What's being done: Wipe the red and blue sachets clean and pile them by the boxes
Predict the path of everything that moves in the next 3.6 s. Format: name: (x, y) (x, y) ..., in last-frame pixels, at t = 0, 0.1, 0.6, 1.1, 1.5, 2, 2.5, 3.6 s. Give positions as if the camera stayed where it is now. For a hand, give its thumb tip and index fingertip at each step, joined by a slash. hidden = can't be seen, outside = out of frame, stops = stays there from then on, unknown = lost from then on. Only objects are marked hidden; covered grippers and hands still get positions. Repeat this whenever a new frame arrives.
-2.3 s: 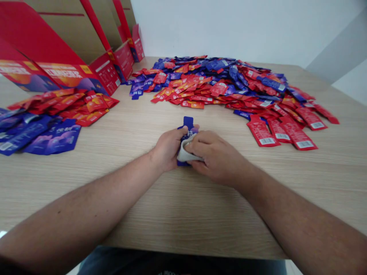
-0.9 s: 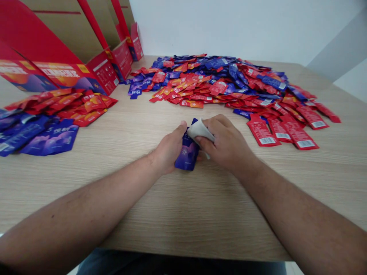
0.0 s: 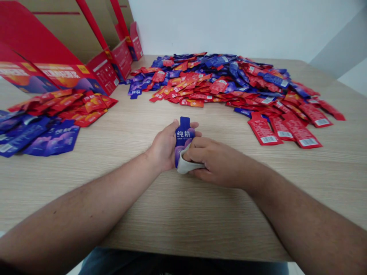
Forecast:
blue sachet: (184, 142) (183, 142) (194, 149) (188, 148) (187, 143) (187, 142) (180, 135) (191, 156)
folded white wipe: (187, 163) (188, 162) (202, 132) (193, 136) (189, 147) (190, 144) (191, 148) (196, 136)
left hand: (179, 121)/(197, 125) (179, 119)/(198, 124) (189, 123)/(194, 125) (188, 123)/(192, 129) (182, 124)/(197, 128) (183, 122)/(198, 126) (170, 115)/(188, 116) (186, 125)/(207, 136)
right hand: (193, 169)/(186, 169) (193, 167)/(186, 166) (197, 134)/(198, 127) (194, 143)/(190, 137) (191, 154)/(185, 149) (192, 158)/(184, 156) (195, 156)/(190, 153) (201, 137)/(196, 129)

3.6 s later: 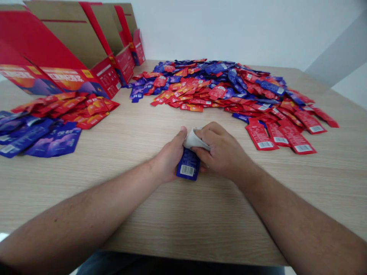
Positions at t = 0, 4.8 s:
folded white wipe: (195, 141) (207, 145)
left hand: (185, 129)/(205, 140) (39, 155)/(56, 149)
right hand: (199, 141)/(195, 133) (203, 140)/(203, 137)

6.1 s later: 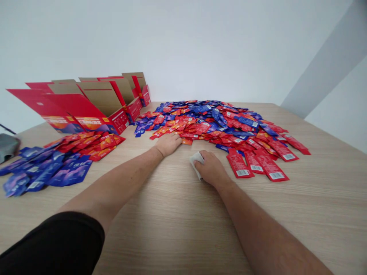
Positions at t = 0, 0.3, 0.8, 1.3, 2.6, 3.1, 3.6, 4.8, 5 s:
red sachet: (185, 141) (179, 164) (176, 178) (172, 169) (176, 176) stops
folded white wipe: (197, 163) (211, 156) (192, 167) (187, 170) (181, 170) (182, 168) (177, 175) (181, 171) (178, 175)
left hand: (180, 143)/(179, 145) (168, 164)/(173, 164) (178, 172)/(170, 164) (178, 166)/(180, 163) (172, 159)/(186, 165) stops
right hand: (195, 161)/(196, 159) (208, 151)/(204, 147) (187, 162)/(189, 158) (181, 164)/(185, 160) (181, 178)/(177, 173) (183, 174)/(180, 169) (182, 180)/(177, 177) stops

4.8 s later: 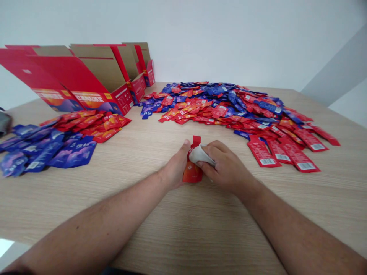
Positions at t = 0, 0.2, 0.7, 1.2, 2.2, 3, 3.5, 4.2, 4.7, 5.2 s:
folded white wipe: (200, 156) (197, 160) (199, 154) (198, 153) (199, 152) (198, 157) (202, 154) (204, 149) (208, 145) (208, 146)
left hand: (189, 143)/(207, 150) (190, 142)/(208, 150) (188, 142)/(207, 146) (190, 141)/(206, 149) (189, 141)/(206, 150) (188, 139)/(208, 148) (191, 141)/(209, 151) (191, 141)/(210, 149) (194, 139)/(210, 156) (194, 141)/(212, 158)
right hand: (200, 162)/(198, 158) (200, 164)/(197, 159) (197, 162)/(194, 152) (198, 161)/(195, 152) (198, 161)/(195, 154) (199, 164)/(195, 158) (203, 158)/(198, 151) (204, 155)/(201, 149) (208, 149)/(206, 142) (209, 149)/(206, 142)

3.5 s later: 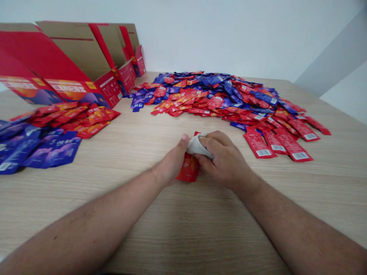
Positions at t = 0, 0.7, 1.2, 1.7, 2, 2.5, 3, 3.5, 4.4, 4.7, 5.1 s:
red sachet: (190, 160) (191, 159) (192, 160) (193, 162) (191, 158) (187, 155) (186, 151) (184, 152) (188, 156) (192, 158) (190, 160)
folded white wipe: (198, 147) (201, 142) (205, 138) (205, 138) (207, 136) (189, 160) (186, 162) (194, 156) (196, 148) (201, 142) (190, 155)
left hand: (186, 133)/(206, 144) (186, 133)/(206, 142) (189, 131)/(207, 149) (189, 133)/(208, 151) (188, 134)/(205, 147) (186, 136)/(200, 140) (184, 134)/(200, 136) (181, 133)/(196, 133) (186, 136)/(196, 131) (190, 140)/(204, 140) (188, 138)/(202, 142)
right hand: (199, 151)/(194, 144) (200, 148)/(197, 142) (205, 142)/(203, 135) (205, 142)/(202, 134) (205, 142)/(203, 134) (193, 165)/(187, 164) (190, 170)/(182, 168) (196, 165)/(192, 163) (195, 158)/(191, 153) (198, 151)/(194, 143) (195, 157)/(189, 154)

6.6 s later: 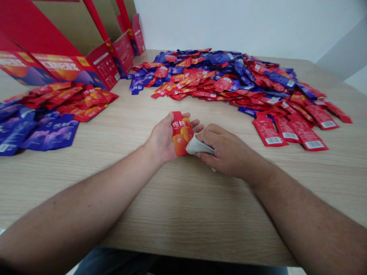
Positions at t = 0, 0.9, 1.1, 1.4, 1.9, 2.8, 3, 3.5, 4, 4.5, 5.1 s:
red sachet: (181, 135) (194, 146) (196, 151) (193, 149) (192, 148) (196, 151) (195, 155) (192, 158) (182, 138) (181, 137) (186, 149)
folded white wipe: (198, 147) (197, 134) (200, 133) (193, 144) (191, 150) (208, 126) (202, 131) (202, 133) (190, 163) (201, 154) (194, 140)
left hand: (173, 113)/(190, 113) (191, 119)/(210, 123) (192, 121)/(208, 124) (195, 125)/(206, 127) (194, 124)/(206, 128) (196, 124)/(211, 130) (192, 122)/(209, 129) (199, 131)/(208, 128) (176, 113)/(189, 111) (177, 112)/(186, 109) (194, 119)/(192, 123)
right hand: (200, 150)/(195, 144) (200, 141)/(193, 137) (201, 139)/(196, 132) (197, 151)/(190, 150) (195, 155)/(191, 155) (204, 131)/(202, 123) (200, 138)/(196, 132) (201, 140)/(199, 137) (193, 171)/(186, 169) (195, 160)/(194, 153) (195, 145)/(193, 141)

